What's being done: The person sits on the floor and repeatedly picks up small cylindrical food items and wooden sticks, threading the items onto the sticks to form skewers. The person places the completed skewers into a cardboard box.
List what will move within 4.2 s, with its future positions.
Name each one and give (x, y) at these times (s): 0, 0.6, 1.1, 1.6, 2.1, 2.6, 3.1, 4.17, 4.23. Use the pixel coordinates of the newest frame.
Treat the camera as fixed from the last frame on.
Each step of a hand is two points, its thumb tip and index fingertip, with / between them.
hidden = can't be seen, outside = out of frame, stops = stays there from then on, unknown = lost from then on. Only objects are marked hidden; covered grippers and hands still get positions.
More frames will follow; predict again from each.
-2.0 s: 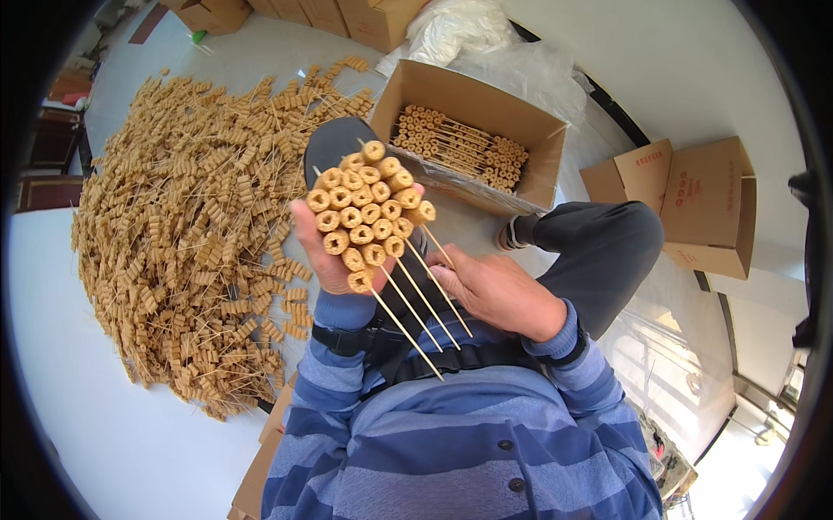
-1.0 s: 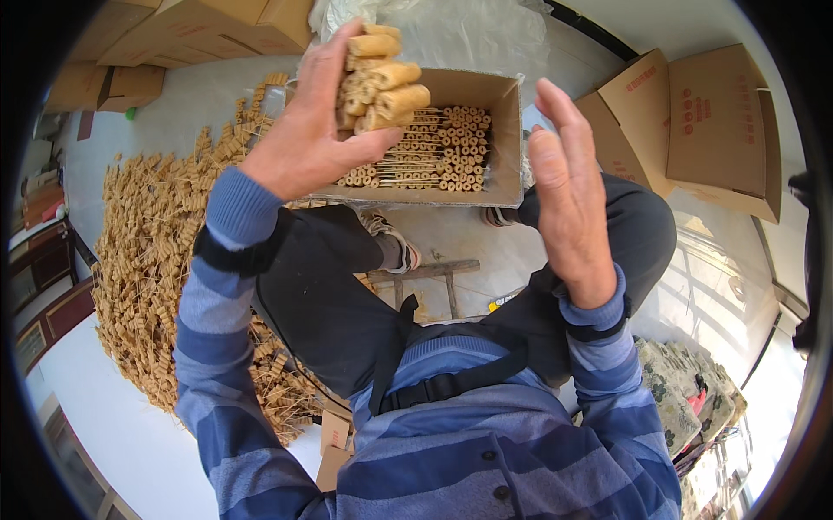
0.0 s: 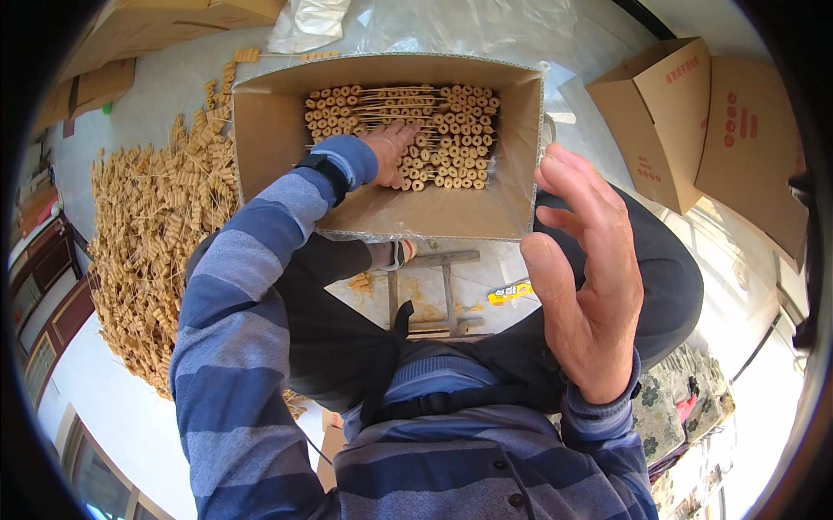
bunch of skewered tan rolls: hidden hidden hidden hidden hidden (370, 267) (348, 279) (167, 242) (167, 242)
left hand: (398, 185)/(417, 126) (385, 178)/(418, 130) (401, 172)/(417, 136) (408, 159)/(421, 124) (154, 247)/(143, 214) (364, 276)/(356, 274) (359, 289)/(343, 280) (302, 222)/(300, 238) (306, 217)/(300, 233)
right hand: (536, 239)/(545, 164) (507, 236)/(514, 182) (499, 233)/(494, 191) (474, 226)/(477, 192) (452, 195)/(456, 168) (418, 259)/(427, 228) (252, 362)/(246, 330) (214, 287)/(217, 277) (215, 286)/(215, 276)

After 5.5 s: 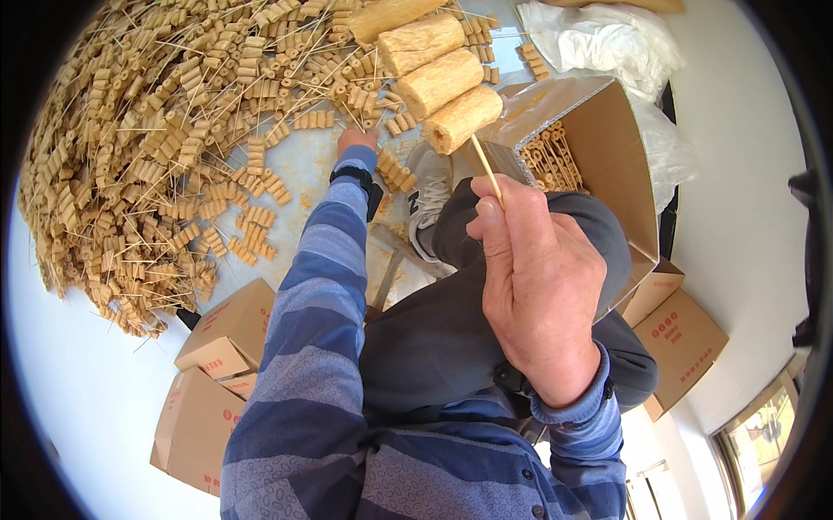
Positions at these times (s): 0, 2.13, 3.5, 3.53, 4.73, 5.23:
bunch of skewered tan rolls: (433, 71) (583, 326) (554, 340) (556, 334) (575, 335) (613, 363)
left hand: (373, 129)/(360, 131) (469, 398)/(476, 389) (467, 385)/(493, 383) (467, 385)/(494, 383) (482, 407)/(509, 402) (493, 434)/(523, 433)
right hand: (485, 211)/(486, 190) (557, 375)/(533, 370) (511, 385)/(490, 383) (513, 378)/(494, 376) (533, 380)/(499, 365) (548, 376)/(532, 368)

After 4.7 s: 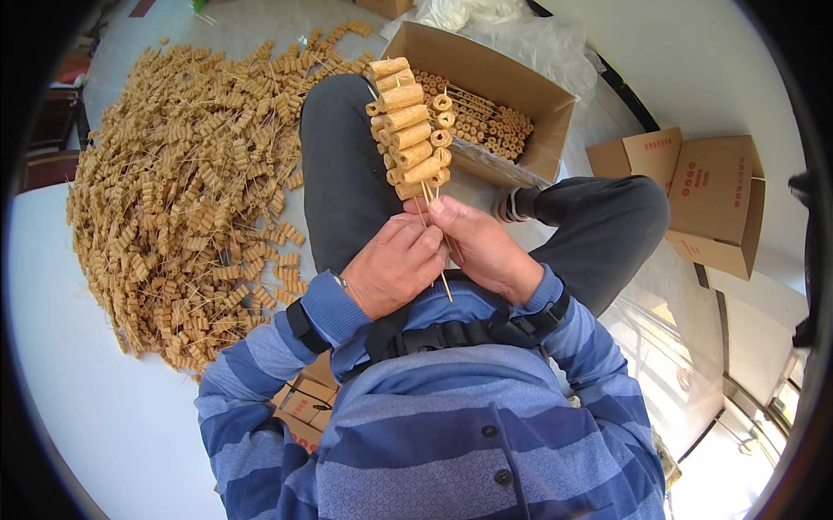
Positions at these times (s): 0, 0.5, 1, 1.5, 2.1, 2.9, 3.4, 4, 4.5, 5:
bunch of skewered tan rolls: (410, 134) (456, 125) (417, 145) (401, 138) (363, 147) (374, 154) (378, 161) (376, 161) (371, 160) (368, 166)
left hand: (430, 266)/(445, 245) (435, 275)/(457, 254) (334, 147)/(366, 122) (324, 143)/(354, 132) (275, 140)/(308, 100) (292, 150)/(338, 116) (304, 154)/(359, 114) (300, 156)/(364, 121) (296, 163)/(365, 120) (300, 159)/(382, 117)
right hand: (436, 202)/(410, 211) (439, 186)/(432, 195) (432, 204)/(423, 214) (430, 202)/(415, 211) (428, 212)/(410, 241) (435, 205)/(411, 236) (433, 208)/(404, 249) (436, 183)/(418, 220) (420, 193)/(406, 234) (414, 206)/(426, 207)

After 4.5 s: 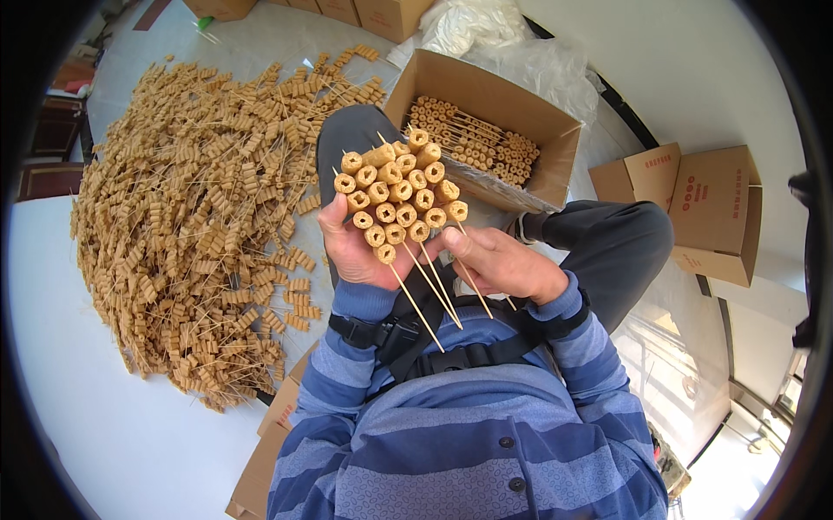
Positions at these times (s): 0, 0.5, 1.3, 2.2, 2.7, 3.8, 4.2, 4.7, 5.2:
bunch of skewered tan rolls: (397, 195) (394, 200) (400, 182) (501, 134) (540, 96) (471, 144) (475, 145) (472, 145) hidden
left hand: (323, 196)/(389, 154) (329, 194)/(405, 151) (363, 193)/(399, 153) (495, 139)/(496, 127) (539, 118)/(532, 66) (464, 155)/(481, 120) (466, 156)/(485, 124) (469, 141)/(474, 123) (474, 121)/(472, 92)
right hand: (447, 228)/(430, 266) (440, 240)/(447, 238) (393, 235)/(430, 149) (500, 173)/(529, 117) (487, 200)/(504, 169) (472, 218)/(471, 203) (466, 218)/(467, 204) (463, 220)/(466, 206) (475, 194)/(473, 174)

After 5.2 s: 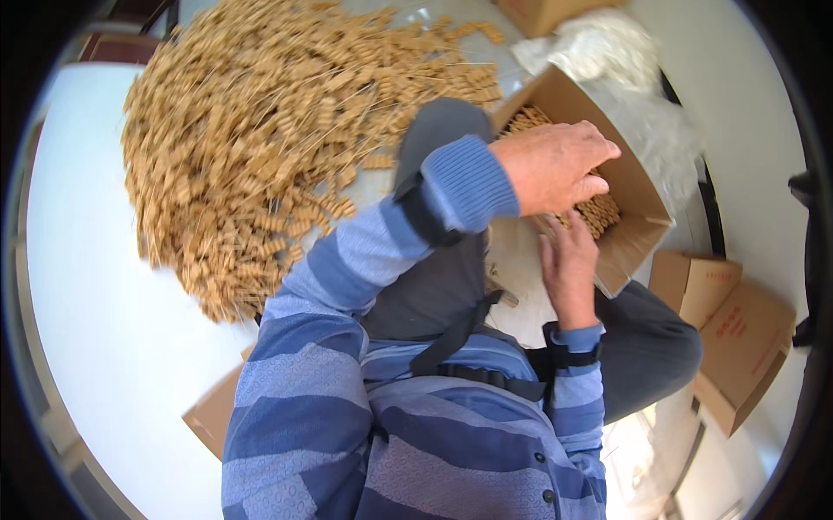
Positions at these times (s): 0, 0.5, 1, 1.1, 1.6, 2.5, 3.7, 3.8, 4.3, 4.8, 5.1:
bunch of skewered tan rolls: hidden hidden hidden hidden hidden (265, 166) (341, 194) (353, 185) (500, 96) (407, 158) (462, 177)
left hand: (584, 182)/(595, 147) (288, 226)/(291, 225) (314, 206)/(287, 202) (302, 205)/(263, 200) (304, 187)/(276, 191) (279, 166)/(282, 170) (325, 252)/(336, 238) (331, 258)/(342, 232) (332, 241)/(356, 232) (420, 249)/(443, 250) (452, 259)/(459, 256)
right hand: (546, 241)/(554, 220) (560, 232)/(561, 213) (543, 221)/(541, 202) (532, 219)/(530, 201) (522, 228)/(521, 213) (520, 230)/(519, 215) (330, 244)/(332, 213) (341, 230)/(337, 210) (448, 170)/(443, 182) (403, 221)/(405, 207) (434, 229)/(431, 215)

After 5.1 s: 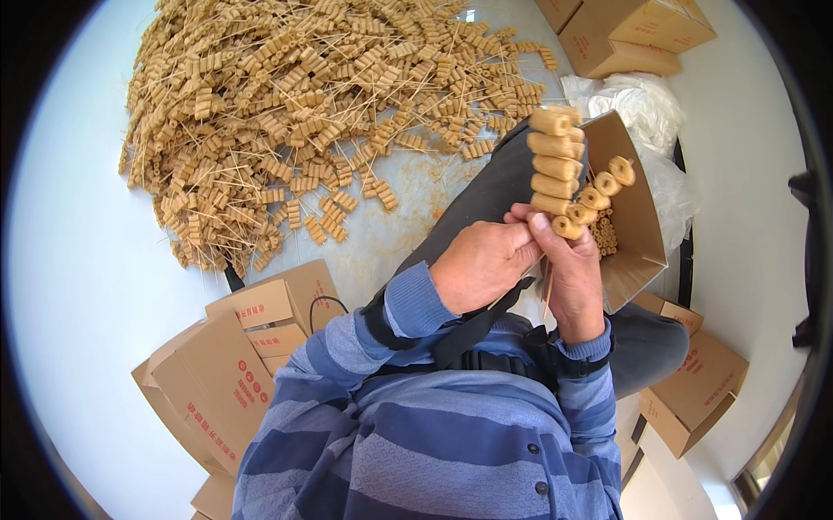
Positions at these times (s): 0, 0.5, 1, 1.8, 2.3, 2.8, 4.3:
bunch of skewered tan rolls: (570, 179) (527, 181) (557, 178) (561, 176) (570, 172) (533, 158) (600, 203)
pair of skewers with tan rolls: hidden hidden hidden (305, 131) (302, 132) (455, 109) (521, 196)
left hand: (541, 246)/(537, 246) (371, 179)/(360, 174) (383, 175)/(369, 169) (314, 133)/(324, 143) (329, 138)/(337, 140) (499, 200)/(506, 206) (497, 185)/(530, 150)
right hand: (539, 215)/(529, 203) (513, 244)/(511, 244) (533, 232)/(514, 243) (538, 231)/(520, 240) (545, 226)/(523, 235) (524, 225)/(495, 232) (587, 268)/(554, 280)

